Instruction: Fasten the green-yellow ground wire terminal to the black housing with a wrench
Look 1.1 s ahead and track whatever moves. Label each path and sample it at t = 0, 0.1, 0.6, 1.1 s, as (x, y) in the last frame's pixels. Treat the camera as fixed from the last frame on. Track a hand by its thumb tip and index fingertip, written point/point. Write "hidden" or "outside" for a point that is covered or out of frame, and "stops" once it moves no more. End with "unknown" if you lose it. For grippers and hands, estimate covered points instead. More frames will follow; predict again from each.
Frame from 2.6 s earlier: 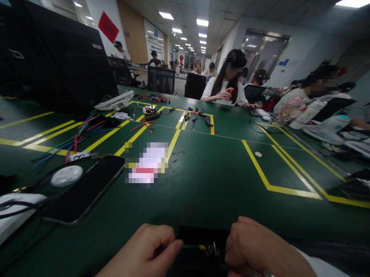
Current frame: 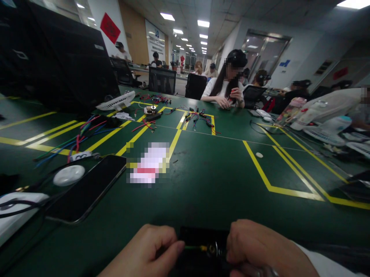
silver metal wrench: (246, 266) (241, 267) (240, 260) hidden
right hand: (227, 273)/(238, 275) (225, 268)/(237, 274) (220, 270)/(229, 274) unknown

